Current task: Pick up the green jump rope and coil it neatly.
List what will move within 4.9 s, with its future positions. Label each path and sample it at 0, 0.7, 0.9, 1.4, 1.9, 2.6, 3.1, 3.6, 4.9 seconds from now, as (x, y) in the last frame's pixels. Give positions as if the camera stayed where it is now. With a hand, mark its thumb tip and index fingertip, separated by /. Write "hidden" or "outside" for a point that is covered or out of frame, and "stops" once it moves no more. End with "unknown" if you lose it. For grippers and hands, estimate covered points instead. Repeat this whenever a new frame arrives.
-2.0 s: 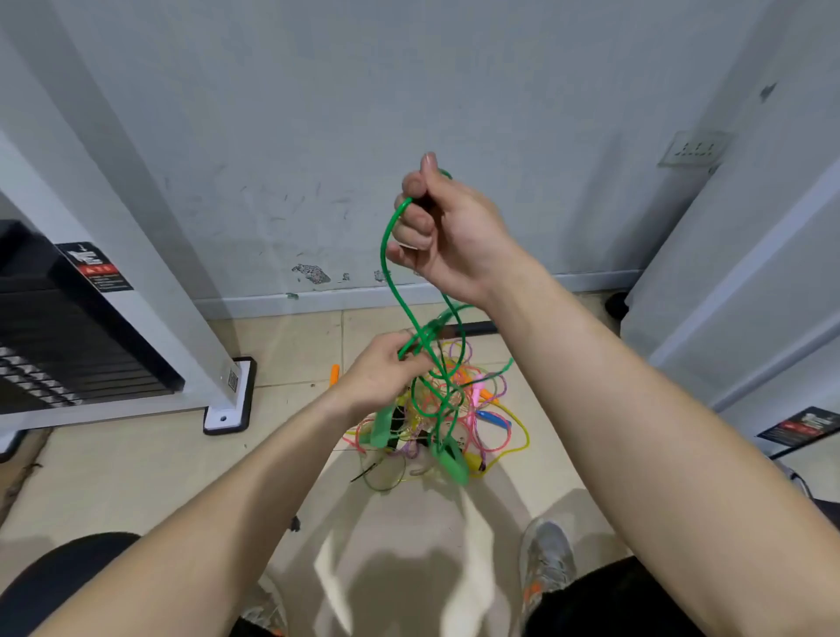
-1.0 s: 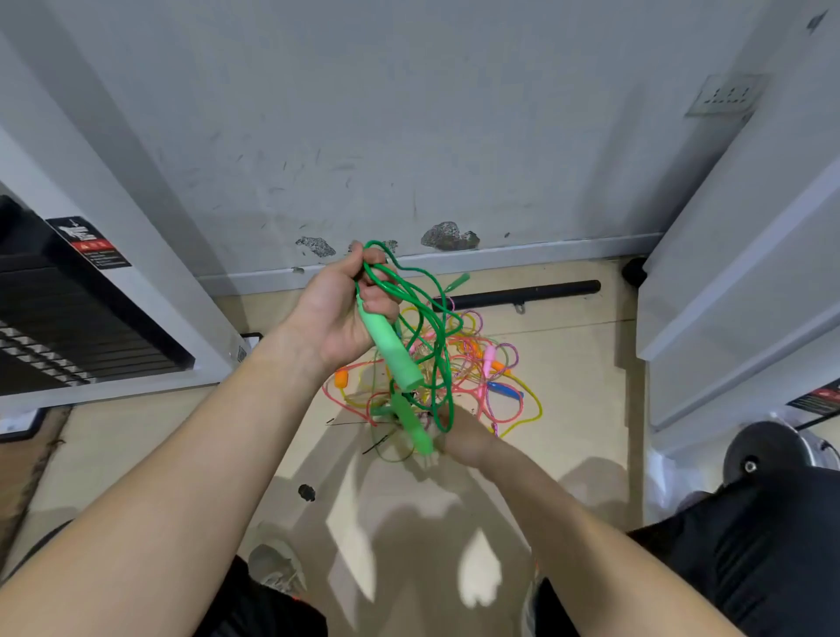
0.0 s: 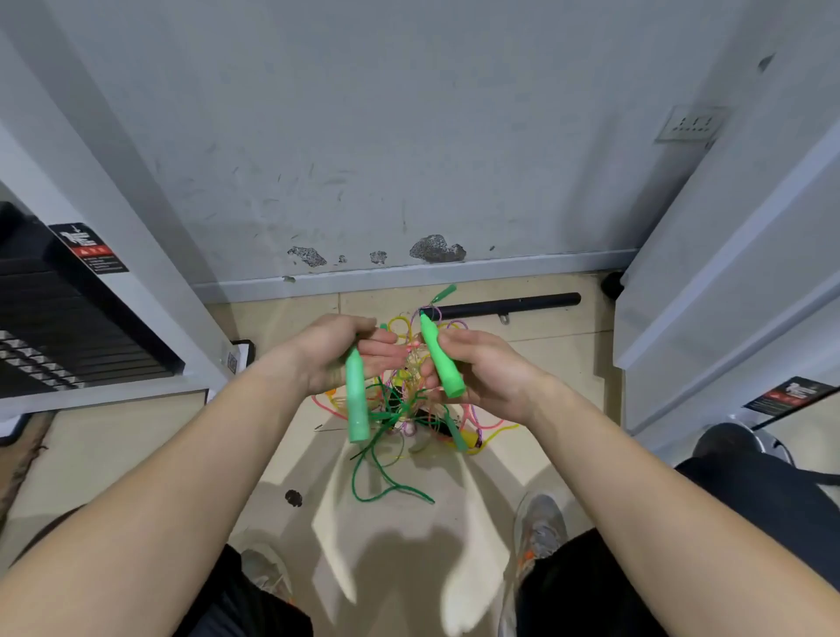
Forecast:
green jump rope: (394, 401) (379, 416) (379, 417) (367, 425) (376, 425) (384, 411) (409, 432) (386, 408) (390, 346)
left hand: (370, 325)/(392, 346) (391, 347)/(406, 356) (395, 356)/(403, 374) (403, 384)/(417, 393) (404, 391)/(421, 400) (379, 334)/(397, 338) (395, 343)/(401, 345) (393, 353)/(395, 359) (354, 322)/(366, 325)
right hand: (436, 339)/(422, 348) (439, 336)/(428, 334) (397, 361)/(375, 338) (413, 367)/(438, 359) (425, 361)/(424, 372) (397, 381)/(386, 384) (405, 363)/(411, 389) (407, 370)/(387, 367) (394, 370)/(393, 393)

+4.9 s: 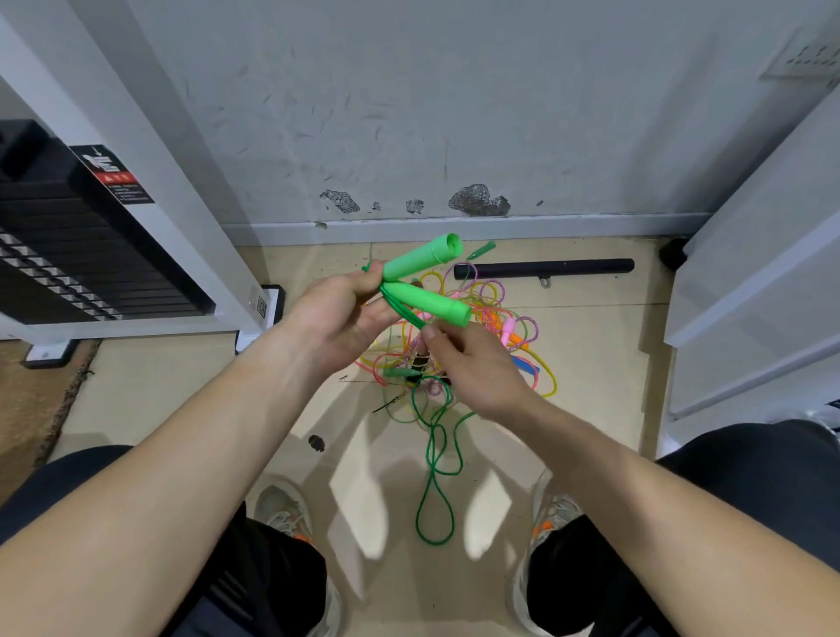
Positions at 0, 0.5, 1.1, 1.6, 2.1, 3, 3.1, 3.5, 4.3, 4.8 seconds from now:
green jump rope: (423, 302) (429, 369) (422, 306) (411, 304) (421, 344) (414, 319) (413, 320) (410, 312) (430, 372) (424, 323)
left hand: (384, 272)/(397, 277) (412, 329)/(423, 317) (397, 289)/(398, 279) (398, 277)/(395, 286) (402, 317)/(413, 304) (403, 317)/(402, 310) (402, 304)/(403, 307) (408, 291)/(398, 298) (445, 356)/(417, 318) (423, 300)/(401, 304)
right hand: (425, 330)/(421, 354) (450, 332)/(472, 362) (424, 332)/(416, 345) (413, 353)/(411, 370) (442, 343)/(449, 354) (431, 355)/(417, 350) (429, 354)/(417, 343) (421, 352)/(419, 370) (450, 343)/(454, 366) (430, 342)/(426, 298)

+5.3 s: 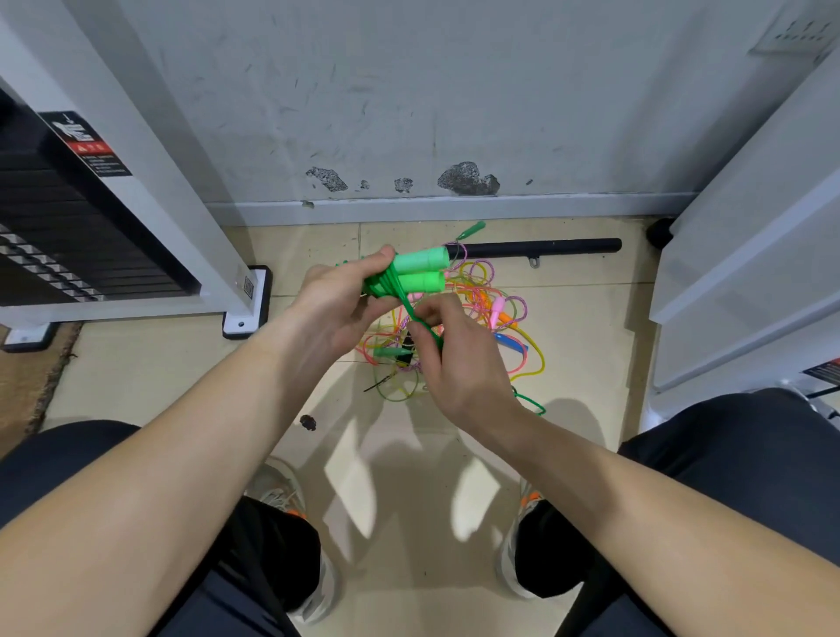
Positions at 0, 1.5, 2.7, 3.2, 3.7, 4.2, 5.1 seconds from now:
green jump rope: (400, 278) (429, 326) (418, 315) (415, 289) (405, 276) (423, 286) (422, 297)
left hand: (394, 248)/(389, 263) (434, 303)/(427, 280) (419, 290)/(404, 276) (422, 271)/(380, 245) (397, 254)/(407, 259) (441, 299)/(449, 291) (434, 287)/(377, 272)
right hand: (414, 321)/(413, 312) (440, 337)/(457, 339) (451, 327)/(467, 335) (446, 306)/(435, 310) (429, 303)/(437, 333) (442, 308)/(443, 312) (464, 306)/(454, 311)

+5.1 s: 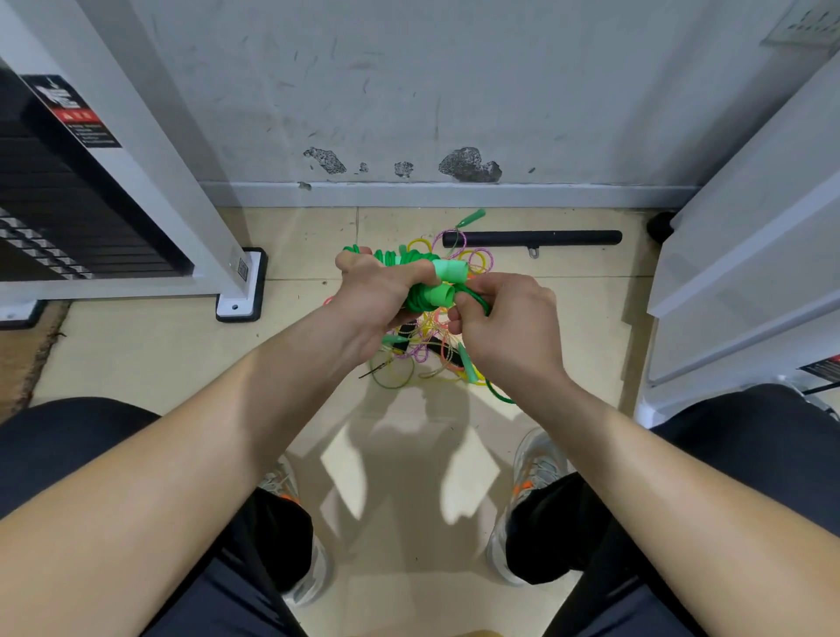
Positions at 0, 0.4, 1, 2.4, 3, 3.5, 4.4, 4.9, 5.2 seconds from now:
green jump rope: (423, 282) (418, 296) (419, 309) (419, 309) (437, 311) (443, 318) (440, 327) (453, 314) (467, 333)
left hand: (435, 272)/(377, 256) (433, 287)/(375, 268) (436, 333)/(387, 275) (445, 352)/(406, 288) (461, 355)/(433, 275) (456, 356)/(439, 291) (420, 261)/(444, 260) (411, 238)/(452, 253) (420, 246)/(447, 285)
right hand: (465, 293)/(455, 297) (487, 331)/(480, 321) (445, 318)/(457, 318) (435, 308)/(440, 331) (448, 278)/(434, 272) (464, 274)/(441, 272) (466, 241)/(451, 289) (463, 243)/(437, 267) (454, 250)/(428, 273)

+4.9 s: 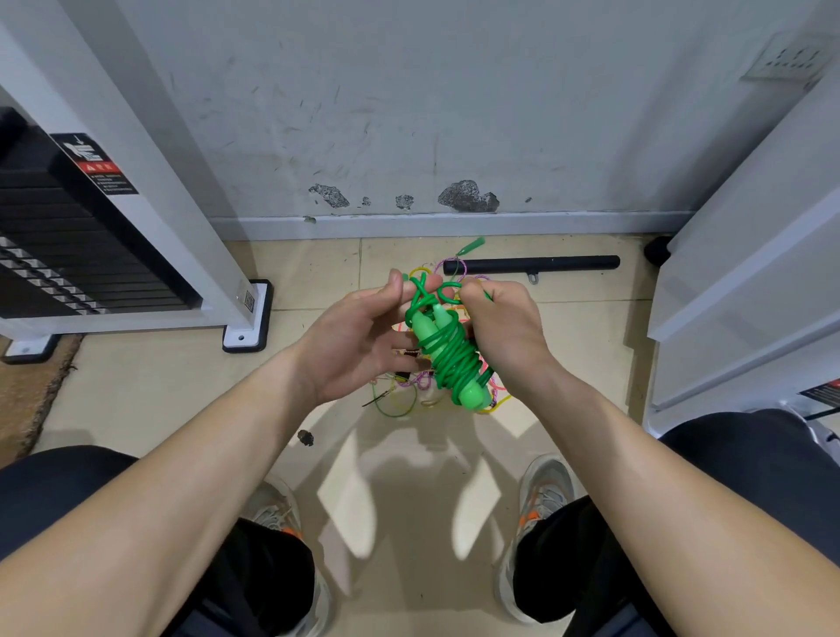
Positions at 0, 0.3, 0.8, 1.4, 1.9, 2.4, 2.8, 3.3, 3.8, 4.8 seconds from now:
green jump rope: (449, 348) (463, 366) (416, 372) (378, 389) (386, 398) (394, 388) (391, 394) (399, 388) (399, 377) (389, 379)
left hand: (407, 276)/(447, 289) (415, 285)/(443, 319) (407, 286)/(437, 315) (424, 311)/(434, 356) (428, 309)/(440, 366) (431, 293)/(440, 333) (434, 304)/(438, 342) (427, 314)/(445, 333) (416, 312)/(432, 306) (375, 299)/(387, 316)
right hand: (457, 280)/(433, 303) (449, 286)/(424, 309) (451, 292)/(422, 276) (428, 345)/(426, 330) (441, 349)/(435, 356) (451, 341)/(428, 333) (451, 343)/(411, 329) (447, 341)/(452, 332) (435, 321)/(449, 322) (408, 354)/(421, 349)

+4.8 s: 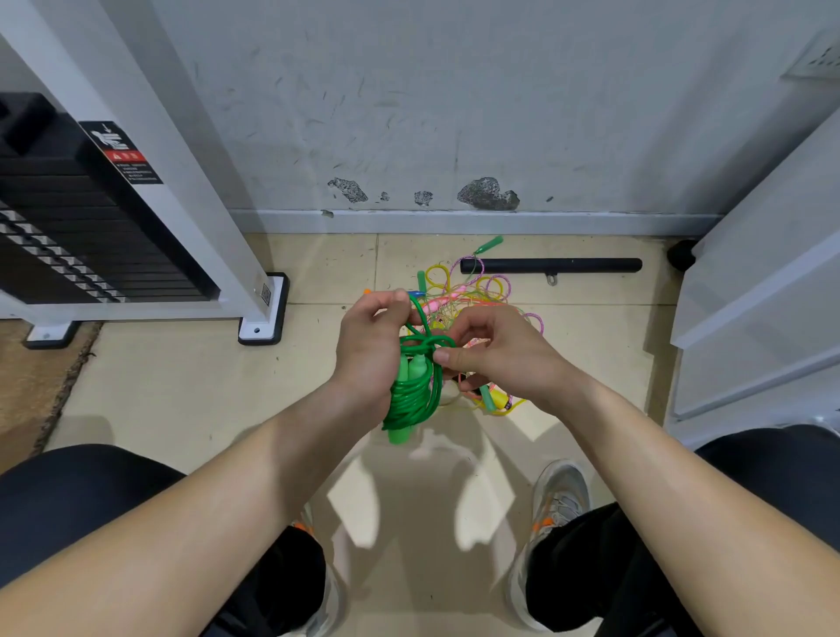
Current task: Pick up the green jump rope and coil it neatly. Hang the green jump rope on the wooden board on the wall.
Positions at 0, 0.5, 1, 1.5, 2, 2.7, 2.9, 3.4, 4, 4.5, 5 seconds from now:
green jump rope: (413, 381) (430, 397) (464, 409) (439, 326) (422, 180) hidden hidden hidden hidden hidden hidden
left hand: (401, 298)/(413, 316) (443, 304)/(448, 316) (480, 366)/(479, 368) (446, 286)/(448, 284) (424, 138)/(426, 142) unknown
right hand: (434, 355)/(447, 350) (444, 332)/(451, 340) (466, 304)/(460, 310) (445, 266)/(444, 270) (429, 124)/(429, 134) unknown

